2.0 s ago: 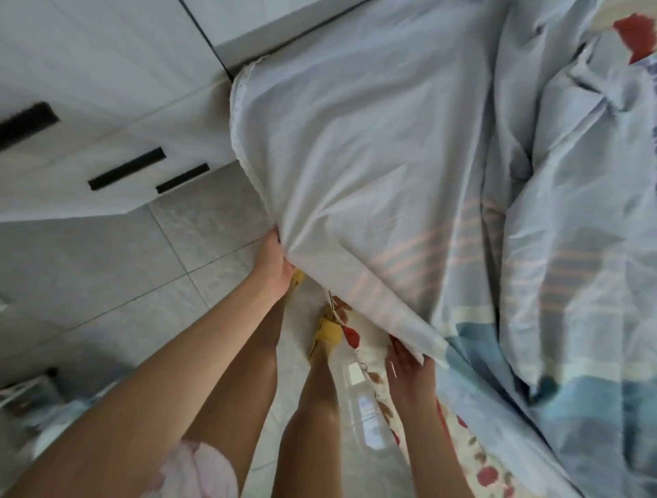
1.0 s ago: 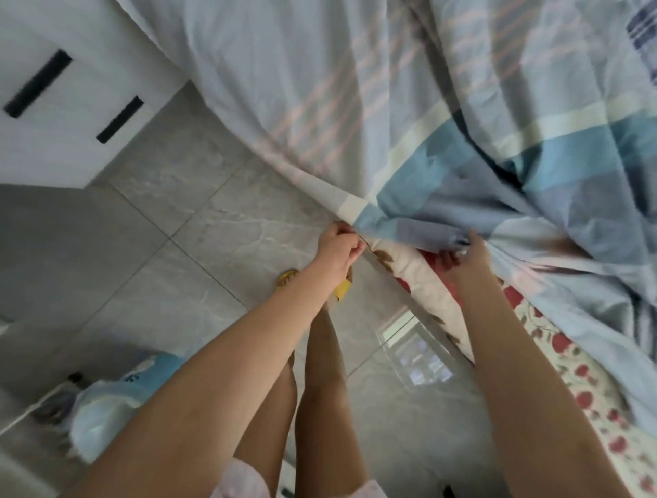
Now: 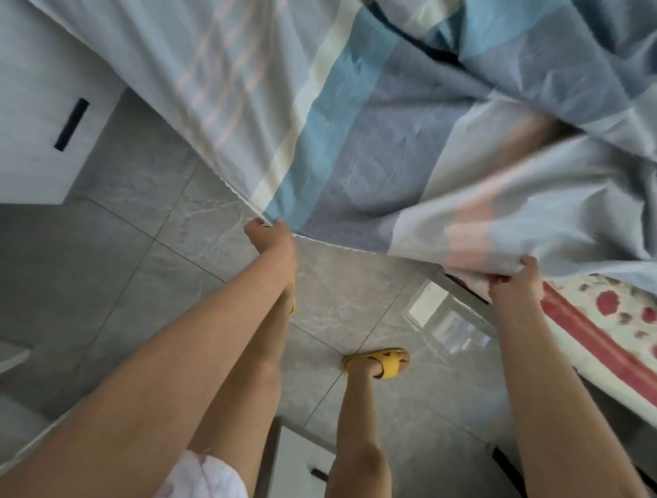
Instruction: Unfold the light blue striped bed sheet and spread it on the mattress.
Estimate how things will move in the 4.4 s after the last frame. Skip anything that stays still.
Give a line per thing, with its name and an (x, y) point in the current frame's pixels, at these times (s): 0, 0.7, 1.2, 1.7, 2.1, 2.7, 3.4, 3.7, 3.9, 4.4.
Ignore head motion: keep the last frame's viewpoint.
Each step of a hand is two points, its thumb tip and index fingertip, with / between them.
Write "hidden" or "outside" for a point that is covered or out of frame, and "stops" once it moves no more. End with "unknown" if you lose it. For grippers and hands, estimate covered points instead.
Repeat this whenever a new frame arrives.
light blue striped bed sheet: (400, 128) outside outside outside outside outside outside outside outside outside
left hand: (277, 223)/(265, 222) (639, 392)/(649, 362) outside outside outside outside outside outside outside outside
right hand: (509, 251)/(508, 258) outside outside outside outside outside outside outside outside outside

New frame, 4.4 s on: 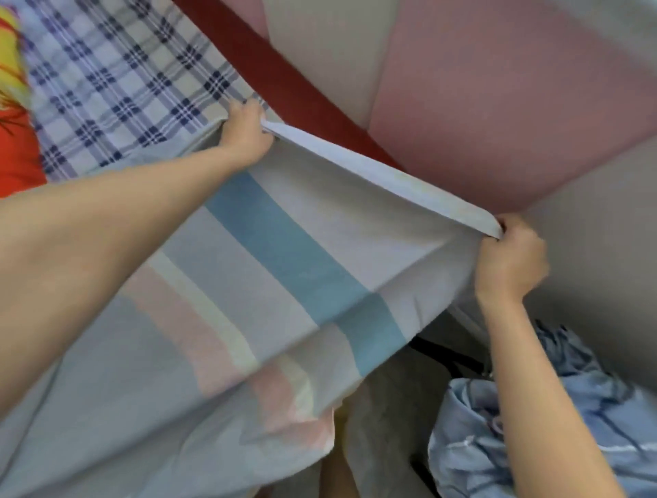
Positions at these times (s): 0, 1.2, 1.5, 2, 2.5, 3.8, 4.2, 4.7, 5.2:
light blue striped bed sheet: (236, 308) (313, 293) (308, 293) (303, 298) (311, 280) (314, 284) (311, 287) (271, 304) (197, 371)
left hand: (261, 131)/(254, 116) (366, 159)/(363, 162) (357, 149)/(356, 146) (366, 190)/(366, 180) (368, 159)/(379, 157) (374, 169)/(387, 157) (367, 174)/(363, 140) (316, 402)/(313, 375) outside
right hand: (506, 236)/(496, 223) (505, 309)/(518, 307) (438, 308)/(475, 319) (467, 268)/(469, 270) (480, 266)/(475, 264) (479, 270)/(468, 268) (488, 274)/(489, 270) (376, 360)/(365, 358) (364, 401)/(361, 401)

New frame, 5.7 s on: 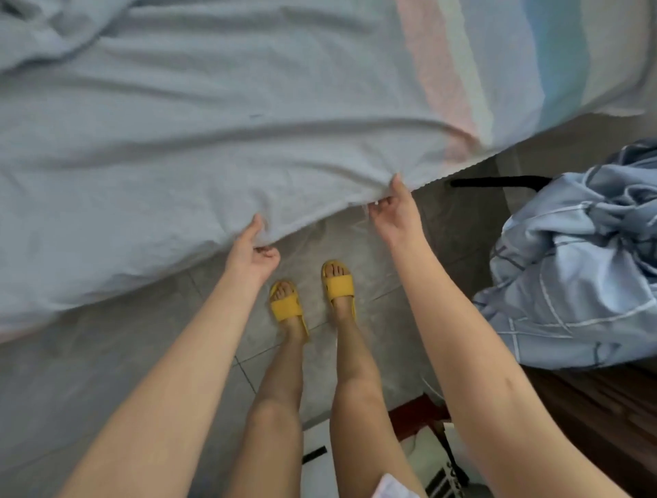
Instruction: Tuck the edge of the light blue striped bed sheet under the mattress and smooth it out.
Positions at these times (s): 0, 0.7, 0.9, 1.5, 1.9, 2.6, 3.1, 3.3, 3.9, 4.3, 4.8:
light blue striped bed sheet: (267, 113) (263, 107) (274, 108) (164, 144) (23, 213) outside outside outside outside outside outside
left hand: (267, 218)/(261, 221) (182, 253)/(220, 240) (157, 240)/(195, 214) (102, 283)/(104, 273) outside outside outside outside outside outside outside
right hand: (391, 177)/(384, 176) (349, 192)/(346, 151) (372, 206)/(380, 156) (294, 254)/(289, 249) (147, 288)/(136, 269) outside outside outside outside outside outside

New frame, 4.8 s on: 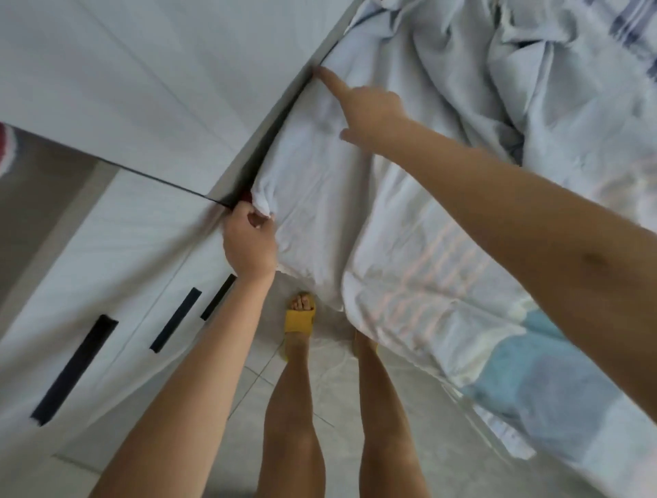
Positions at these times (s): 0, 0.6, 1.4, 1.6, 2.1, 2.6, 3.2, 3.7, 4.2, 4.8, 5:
light blue striped bed sheet: (462, 226) (456, 211) (456, 199) (472, 232) (458, 226) (460, 244) (499, 250) (494, 270) (483, 308) (527, 366) (533, 366)
left hand: (266, 214)/(259, 214) (268, 231)/(230, 195) (263, 253)/(262, 249) (275, 254)/(272, 255) (260, 273)/(269, 274) (249, 276)/(258, 273) (378, 331)/(393, 287) (375, 274)/(374, 226) (343, 289)/(351, 241) (462, 351)/(465, 356) (457, 351)/(433, 360)
right hand: (347, 125)/(325, 57) (329, 97)/(325, 97) (329, 247)/(305, 218) (326, 177)/(317, 126) (424, 226)/(433, 219) (452, 201)/(458, 198) (420, 374)/(389, 331) (417, 348)/(436, 295) (506, 417)/(571, 379) (589, 434)/(545, 407) (583, 439)/(549, 445)

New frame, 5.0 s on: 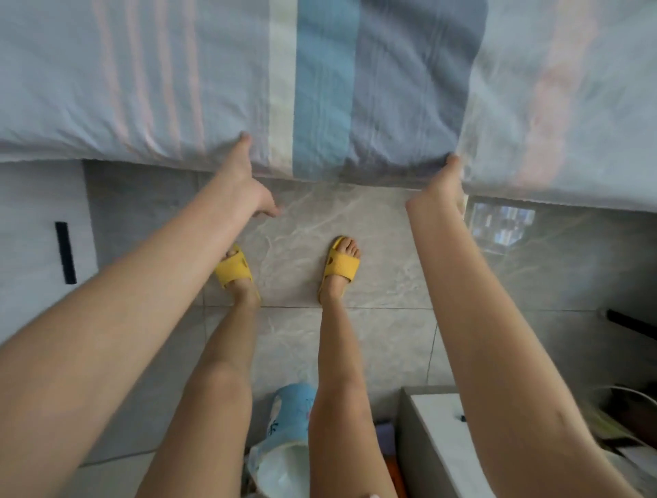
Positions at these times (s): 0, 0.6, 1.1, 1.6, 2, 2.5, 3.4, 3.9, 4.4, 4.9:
light blue striped bed sheet: (359, 92) (336, 76) (332, 61) (335, 52) outside outside outside outside outside outside
left hand: (257, 126)/(262, 163) (238, 89)/(236, 101) (239, 124)/(228, 116) (225, 143)/(220, 133) outside outside outside unknown
right hand: (450, 143)/(439, 182) (437, 142)/(441, 147) (429, 156)/(440, 134) (435, 154)/(439, 166) (227, 189)/(220, 179) (86, 78)/(107, 112) (100, 114)/(92, 155) outside outside outside

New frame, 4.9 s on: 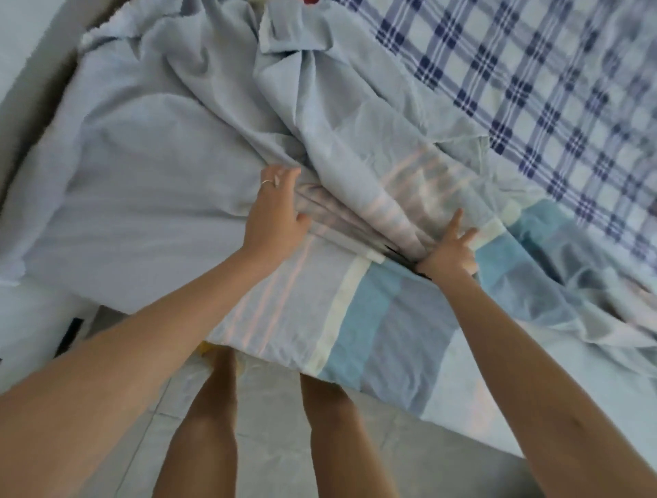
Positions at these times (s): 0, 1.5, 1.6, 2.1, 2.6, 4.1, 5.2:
light blue striped bed sheet: (339, 236) (424, 151) (414, 159) (392, 144) (397, 143) (383, 95) (332, 124)
left hand: (301, 217)/(301, 173) (424, 79)/(438, 29) (387, 145)/(404, 118) (347, 108)/(355, 62) outside (289, 29)/outside (192, 157)/(175, 100)
right hand: (418, 272)/(463, 211) (476, 98)/(518, 69) (401, 144)/(409, 95) (451, 23)/outside (412, 186)/(409, 181) (400, 78)/(403, 28) (276, 125)/(259, 86)

